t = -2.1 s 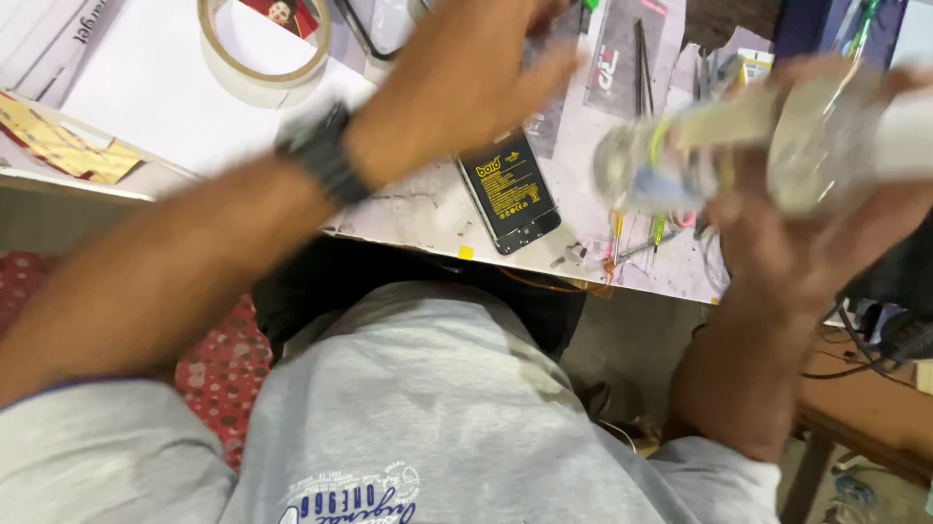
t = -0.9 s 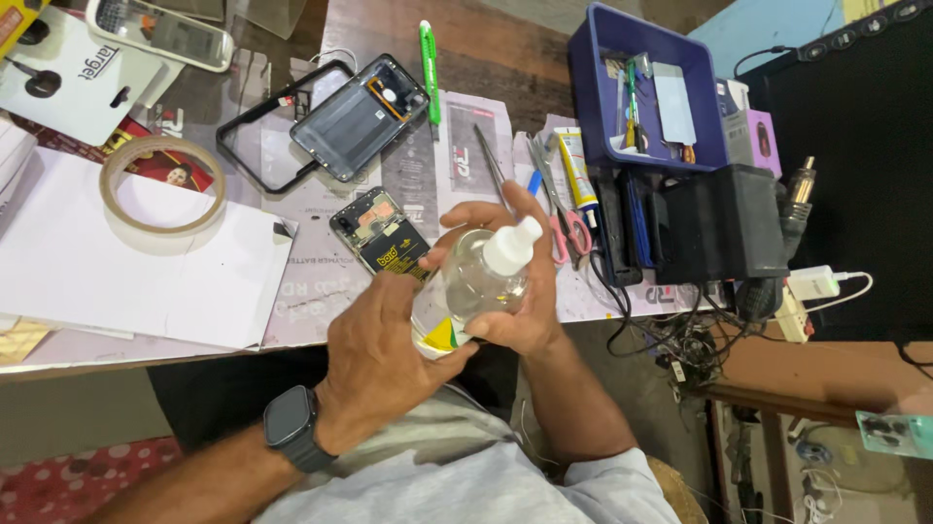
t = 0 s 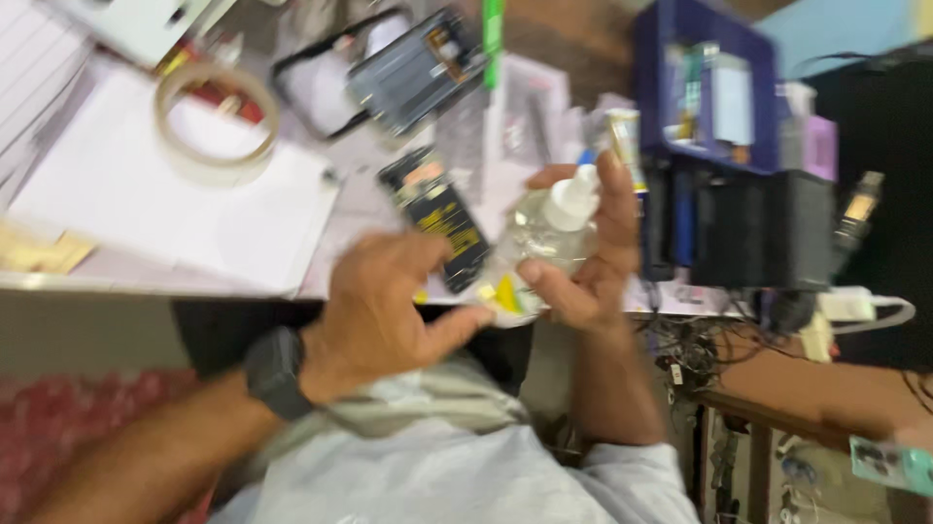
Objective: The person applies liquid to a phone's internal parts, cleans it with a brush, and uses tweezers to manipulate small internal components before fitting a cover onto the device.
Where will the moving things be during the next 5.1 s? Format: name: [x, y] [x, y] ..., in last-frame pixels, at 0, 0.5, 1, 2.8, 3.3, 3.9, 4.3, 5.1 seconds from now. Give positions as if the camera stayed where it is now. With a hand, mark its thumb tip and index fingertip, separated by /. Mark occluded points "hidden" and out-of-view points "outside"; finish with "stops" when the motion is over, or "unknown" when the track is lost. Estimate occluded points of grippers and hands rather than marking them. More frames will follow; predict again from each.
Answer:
clear spray bottle: [536, 247] [508, 275] [513, 275] hidden [579, 68] stops
opened phone with exposed battery: [436, 218] [436, 218] [436, 218] [436, 218] [417, 206] [413, 212] [415, 221] [424, 230]
blue cleaning brush: [588, 157] [588, 157] [588, 157] [588, 157] [588, 157] [588, 157] [588, 157] [565, 186]
left hand: [476, 316]/[437, 260] [253, 208]/[204, 184] [270, 214]/[218, 192] [250, 221]/[202, 187] [361, 250]/[337, 208] [411, 188]/[430, 170] [424, 191]/[442, 183] [433, 197]/[452, 191]
right hand: [521, 272]/[595, 152] [450, 273]/[450, 192] [452, 268]/[455, 186] [633, 91]/[671, 68] [420, 268]/[458, 185] [449, 275]/[496, 207] [619, 234]/[625, 229] [583, 148]/[595, 146]

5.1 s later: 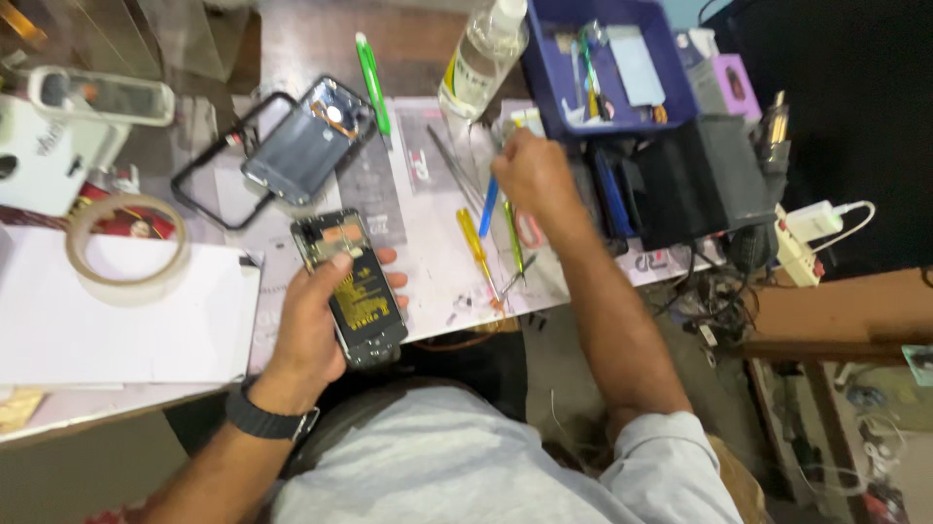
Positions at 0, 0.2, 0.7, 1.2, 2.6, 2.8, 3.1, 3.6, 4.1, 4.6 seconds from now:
opened phone with exposed battery: [350, 287] [355, 286] [363, 288] [368, 289] [374, 312] [375, 315] [386, 295] [385, 294] [381, 317] [377, 320]
blue cleaning brush: [490, 201] [492, 214] [504, 210] [524, 188] [427, 256] [426, 265] [429, 277] [426, 262] [434, 274] [442, 266]
left hand: [342, 257]/[366, 244] [349, 259]/[370, 244] [366, 261]/[384, 253] [375, 269]/[382, 248] [372, 340]/[407, 270] [372, 343]/[407, 272] [388, 332]/[392, 257] [388, 326]/[387, 255] [378, 340]/[414, 274] [376, 344]/[413, 274]
right hand: [498, 160]/[510, 155] [494, 169]/[510, 151] [503, 182]/[493, 171] [519, 175]/[509, 156] [438, 272]/[404, 261] [440, 273]/[405, 262] [438, 272]/[413, 266] [447, 264]/[404, 256] [449, 272]/[415, 264] [459, 271]/[424, 261]

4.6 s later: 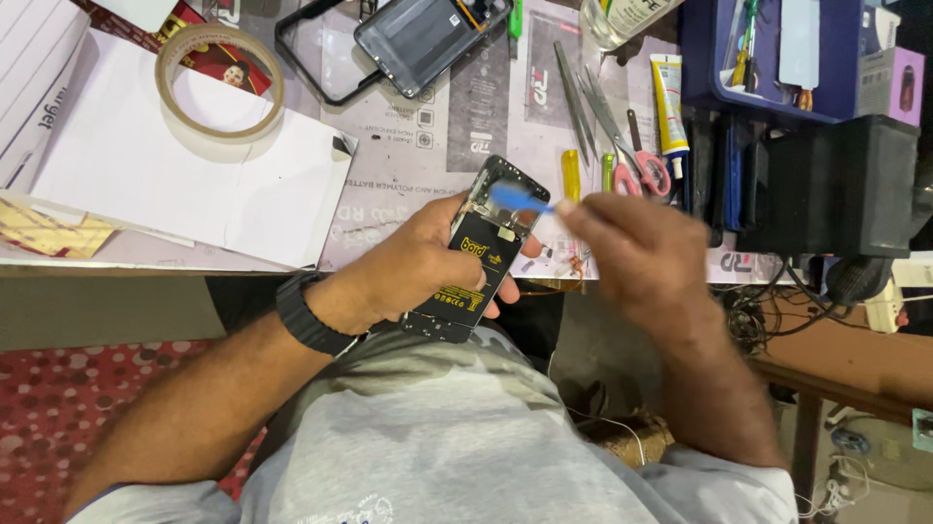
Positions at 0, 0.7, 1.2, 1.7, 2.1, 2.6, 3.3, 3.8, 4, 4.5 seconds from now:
opened phone with exposed battery: [480, 249] [482, 250] [483, 249] [485, 248] [483, 246] [484, 247] [487, 248] [497, 247] stops
blue cleaning brush: [566, 213] [565, 215] [564, 217] [567, 221] [567, 220] [587, 212] [587, 203] [576, 216] stops
left hand: [479, 275]/[533, 212] [489, 274]/[527, 216] [488, 275]/[530, 216] [488, 276]/[529, 213] [490, 273]/[528, 217] [492, 276]/[534, 219] [490, 279]/[534, 207] [502, 280]/[550, 215] [510, 274]/[551, 213] [508, 275]/[547, 212]
right hand: [589, 224]/[564, 201] [594, 214]/[566, 194] [586, 213]/[561, 197] [592, 211]/[565, 200] [595, 233]/[566, 213] [593, 222]/[573, 205] [604, 211]/[590, 190] [594, 222]/[577, 204] stops

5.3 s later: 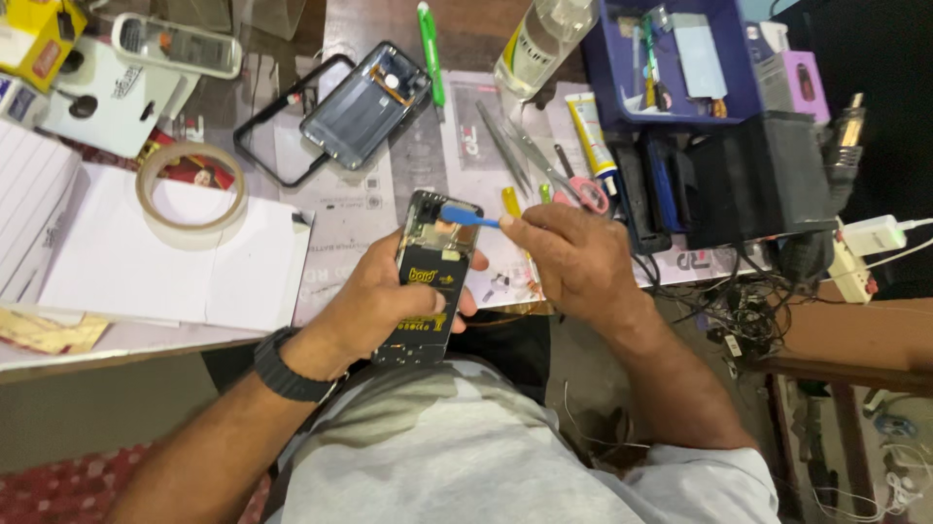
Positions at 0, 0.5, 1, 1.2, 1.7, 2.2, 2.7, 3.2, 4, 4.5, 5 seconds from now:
opened phone with exposed battery: [429, 277] [406, 253] [379, 246] [378, 244] [399, 264] [410, 269] [414, 268] [427, 270] [464, 267] [391, 245] [420, 227]
blue cleaning brush: [513, 227] [524, 220] [467, 299] [457, 312] [493, 258] [495, 222] [496, 223] [492, 232] [537, 274] [584, 169] [574, 186]
left hand: [438, 300]/[470, 239] [412, 253]/[445, 208] [325, 197]/[417, 196] [317, 195]/[413, 194] [356, 228]/[437, 217] [443, 301]/[450, 237] [449, 302]/[455, 237] [449, 310]/[462, 244] [469, 307]/[482, 220] [405, 239]/[416, 198] [435, 214]/[442, 176]
right hand: [523, 242]/[502, 221] [517, 223]/[507, 224] [459, 317]/[448, 311] [449, 323]/[430, 316] [501, 260]/[478, 250] [497, 238]/[471, 225] [501, 244]/[474, 228] [516, 243]/[488, 223] [565, 277]/[539, 260] [580, 176]/[590, 162] [444, 256]/[428, 237]

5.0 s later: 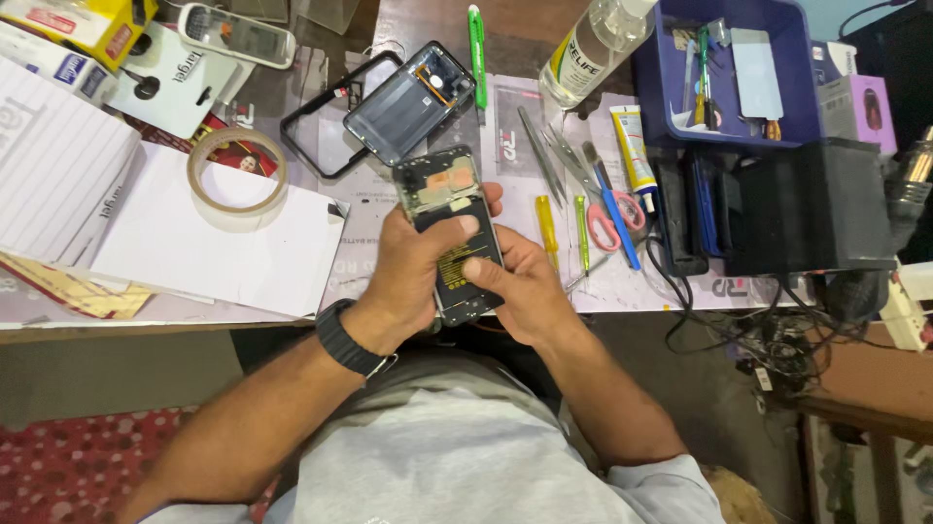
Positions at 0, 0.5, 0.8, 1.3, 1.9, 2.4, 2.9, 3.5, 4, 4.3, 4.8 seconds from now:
opened phone with exposed battery: [452, 236] [539, 193] [532, 204] [528, 208] [494, 208] [448, 208] [447, 208] [444, 222] stops
dark grey phone back cover: [410, 103] [415, 102] [414, 95] [413, 80] [400, 197] [393, 233] [322, 192] [430, 245] [484, 176] [522, 166] [508, 178]
left hand: [469, 224]/[478, 188] [436, 131]/[403, 80] [442, 126]/[410, 70] [447, 116]/[414, 52] [397, 196]/[371, 124] [398, 240]/[374, 224] [306, 232]/[313, 217] [395, 253]/[399, 242] [394, 197]/[376, 104] [405, 265]/[428, 178] [417, 261]/[425, 196]
right hand: [473, 265]/[458, 246] [573, 214]/[524, 185] [597, 208]/[516, 187] [588, 217]/[514, 197] [506, 228]/[484, 199] [466, 221]/[455, 188] [466, 210]/[446, 182] [469, 215]/[462, 193] [516, 202]/[506, 174] [562, 192]/[555, 164] [550, 198]/[539, 166]

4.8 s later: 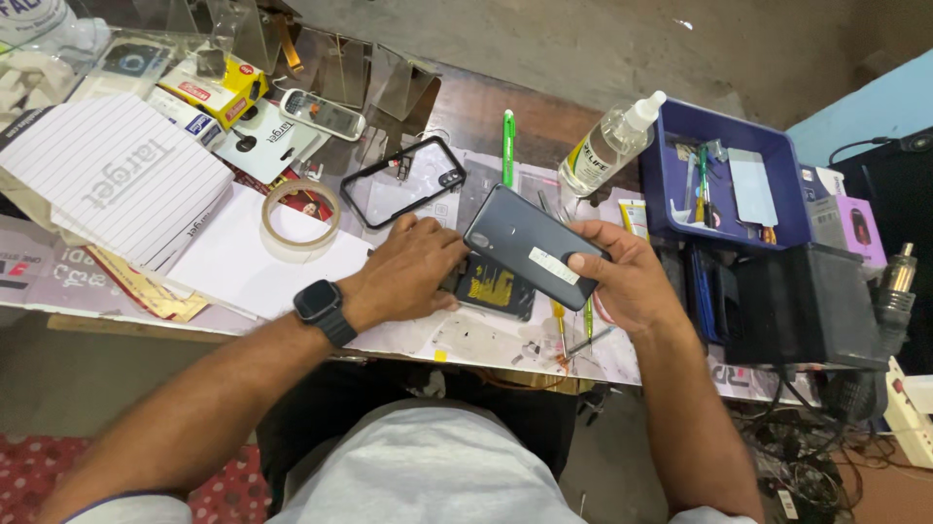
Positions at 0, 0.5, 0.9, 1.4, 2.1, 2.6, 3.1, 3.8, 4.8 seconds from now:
dark grey phone back cover: [535, 247] [511, 279] [508, 272] [492, 247] [605, 191] [604, 193] [608, 208] [528, 216] [498, 244]
left hand: [451, 308]/[464, 252] [455, 302]/[484, 241] [453, 307]/[463, 259] [442, 270]/[458, 241] [547, 216]/[546, 189] [546, 214]/[542, 199] [544, 218]/[544, 204] [472, 263]/[482, 217] [450, 239]/[458, 230]
right hand: [573, 261]/[564, 234] [545, 274]/[527, 250] [547, 247]/[526, 241] [567, 241]/[581, 209] [403, 314]/[422, 276] [550, 321]/[439, 286] [539, 380]/[458, 354] [551, 359]/[549, 312] [546, 240]/[561, 220]

